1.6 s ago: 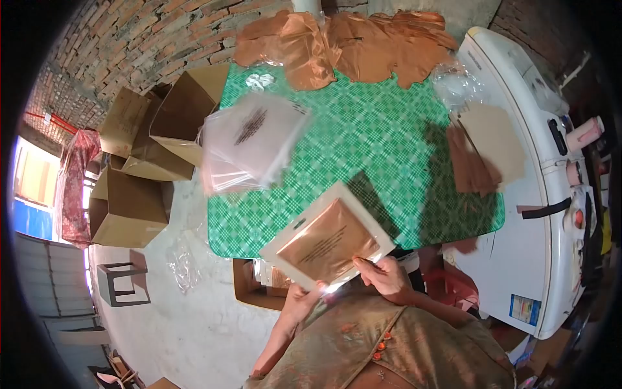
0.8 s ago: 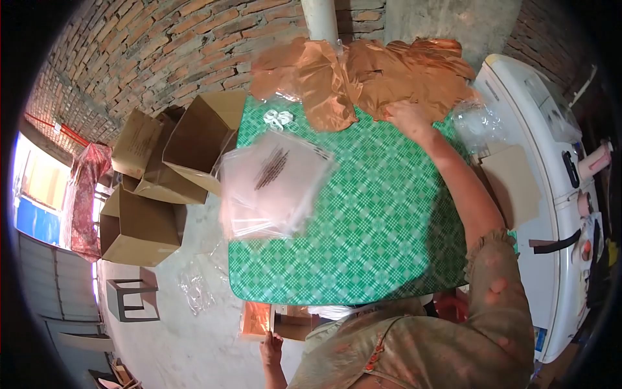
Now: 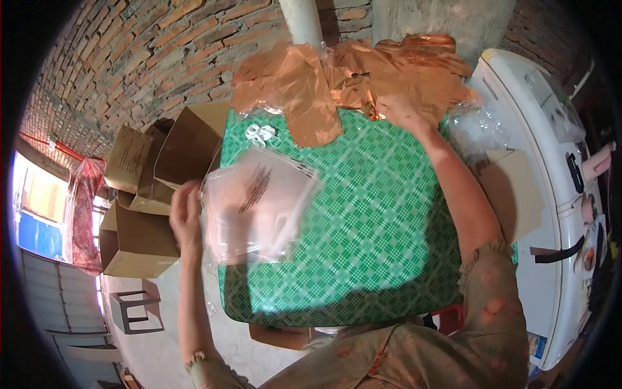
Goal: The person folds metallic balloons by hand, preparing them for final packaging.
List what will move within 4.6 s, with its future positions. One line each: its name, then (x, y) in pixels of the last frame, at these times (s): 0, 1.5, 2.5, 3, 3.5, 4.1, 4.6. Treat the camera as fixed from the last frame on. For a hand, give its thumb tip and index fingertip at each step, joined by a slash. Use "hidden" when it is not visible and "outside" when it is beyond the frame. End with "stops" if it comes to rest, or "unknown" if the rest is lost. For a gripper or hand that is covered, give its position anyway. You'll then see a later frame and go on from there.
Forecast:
copper foil letter A balloon: (369, 80) (373, 80) (337, 18) (355, 169) (345, 219) stops
left hand: (194, 192)/(194, 184) (353, 80)/(355, 88) outside (328, 260)/(335, 245) (340, 329)/(351, 310) (330, 217)/(323, 187) (311, 137)/(309, 133)
right hand: (377, 107)/(380, 108) (366, 121)/(368, 115) (341, 93)/(353, 73) (360, 93)/(355, 73) (347, 106)/(344, 97) (329, 141)/(328, 138) (324, 132)/(329, 131)

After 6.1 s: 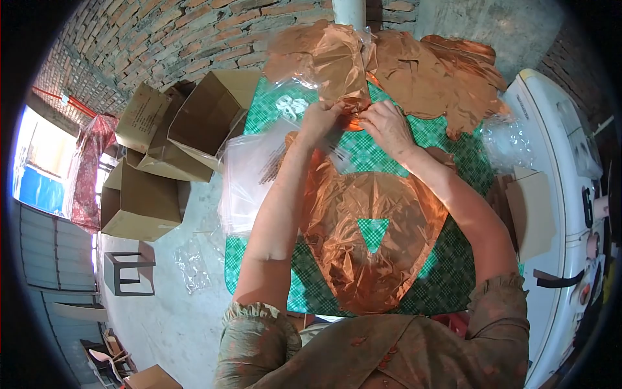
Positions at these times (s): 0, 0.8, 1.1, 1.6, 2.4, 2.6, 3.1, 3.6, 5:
long copper foil balloon: (342, 73) (340, 71) (342, 70) (341, 67) (339, 40) (347, 49) (345, 94) (342, 149) (363, 168)
left hand: (341, 104)/(340, 111) (340, 104)/(341, 115) (347, 110)/(344, 115) (342, 103)/(342, 106) (365, 59)/(360, 53) (367, 82)/(366, 75) (342, 223)/(356, 214) (340, 291)/(365, 285) (143, 211)/(180, 183)
right hand: (362, 123)/(366, 117) (355, 115)/(362, 113) (357, 106)/(361, 104) (350, 129)/(352, 126) (321, 81)/(324, 59) (320, 74)/(324, 56) (318, 64)/(322, 50) (323, 51)/(325, 45) (456, 136)/(445, 121)

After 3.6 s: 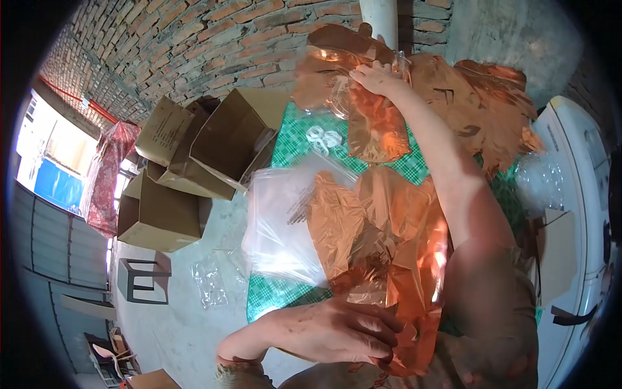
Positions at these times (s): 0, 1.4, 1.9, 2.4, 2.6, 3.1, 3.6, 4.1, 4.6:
long copper foil balloon: (408, 263) (417, 245) (427, 301) (415, 292) (421, 277) stops
left hand: (373, 358)/(398, 354) (187, 374)/(222, 335) (374, 362)/(379, 372) (386, 360)/(392, 368) (363, 361)/(359, 355) (365, 354)/(361, 347) stops
right hand: (356, 77)/(357, 69) (502, 194)/(491, 175) (447, 176)/(443, 172) (407, 200)/(406, 193) (407, 198)/(406, 193) (401, 199)/(401, 193) (392, 194)/(397, 189) (383, 196)/(385, 189) (395, 197)/(395, 191)

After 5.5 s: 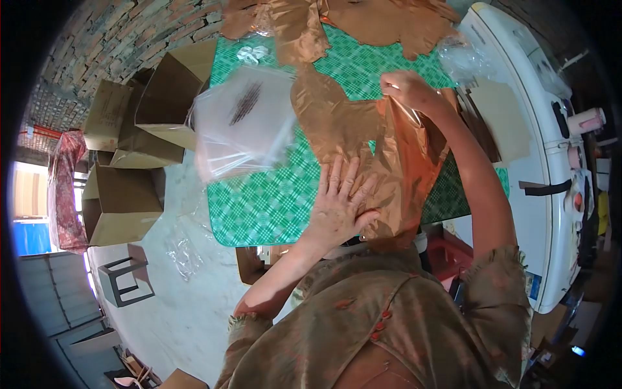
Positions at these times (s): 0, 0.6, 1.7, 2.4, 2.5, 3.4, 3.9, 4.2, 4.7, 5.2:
copper foil letter A balloon: (335, 126) (335, 126) (342, 159) (326, 117) stops
long copper foil balloon: (406, 165) (398, 159) (391, 153) stops
left hand: (377, 215)/(373, 175) (371, 228)/(367, 196) (354, 240)/(354, 225) (290, 161)/(274, 125) (280, 153)/(256, 121) (236, 167)/(191, 138) (231, 152)/(202, 126) (225, 155)/(195, 135) (369, 182)/(368, 146) (385, 193)/(382, 154)
right hand: (382, 88)/(387, 87) (360, 76)/(361, 74) (359, 83)/(361, 79) (340, 103)/(331, 82) (332, 108)/(321, 86) (266, 81)/(265, 76) (263, 72)/(261, 74) (309, 65)/(300, 62) (407, 131)/(403, 111) (409, 146)/(409, 117)

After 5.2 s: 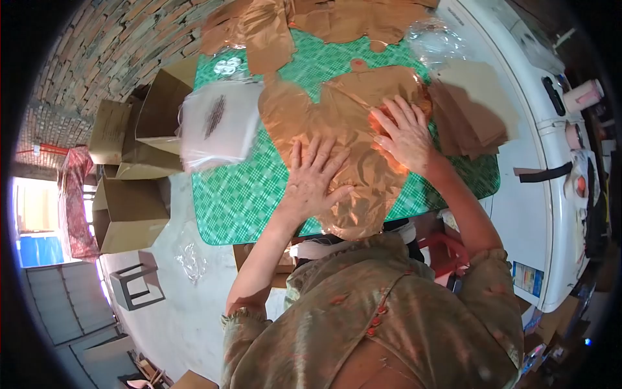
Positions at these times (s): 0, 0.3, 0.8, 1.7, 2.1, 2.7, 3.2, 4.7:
shaped copper foil balloon: (348, 19) (348, 19) (348, 19) (348, 19) (348, 19) (348, 19) (342, 14) (339, 10)
right hand: (377, 139)/(374, 109) (374, 139)/(372, 110) (374, 136)/(369, 111) (373, 136)/(370, 106) (378, 82)/(383, 67) (384, 50)/(383, 49) (382, 36)/(380, 36) (390, 15)/(395, 12)

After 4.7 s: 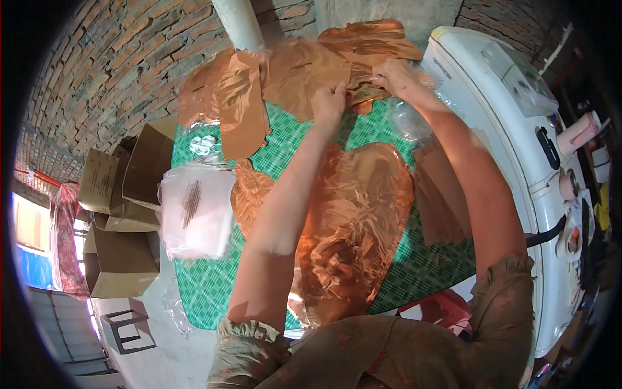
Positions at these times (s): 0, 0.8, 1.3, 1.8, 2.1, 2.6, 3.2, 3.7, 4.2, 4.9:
shaped copper foil balloon: (316, 78) (317, 81) (316, 80) (313, 77) (303, 72) (270, 70) (168, 122) (185, 236) (275, 370) outside
left hand: (343, 83)/(347, 89) (356, 88)/(358, 92) (357, 87)/(348, 85) (352, 76)/(350, 79) (360, 59)/(357, 57) (172, 64)/(173, 39) (73, 112)/(73, 94) (98, 291)/(99, 286) (174, 331)/(214, 323) (274, 374)/(267, 365)
right hand: (372, 80)/(377, 75) (368, 76)/(377, 74) (368, 77)/(375, 73) (374, 102)/(372, 96) (363, 86)/(371, 80) (356, 82)/(358, 68) (229, 120)/(225, 71) (266, 207)/(241, 182) (315, 319)/(275, 325) outside/(307, 377)

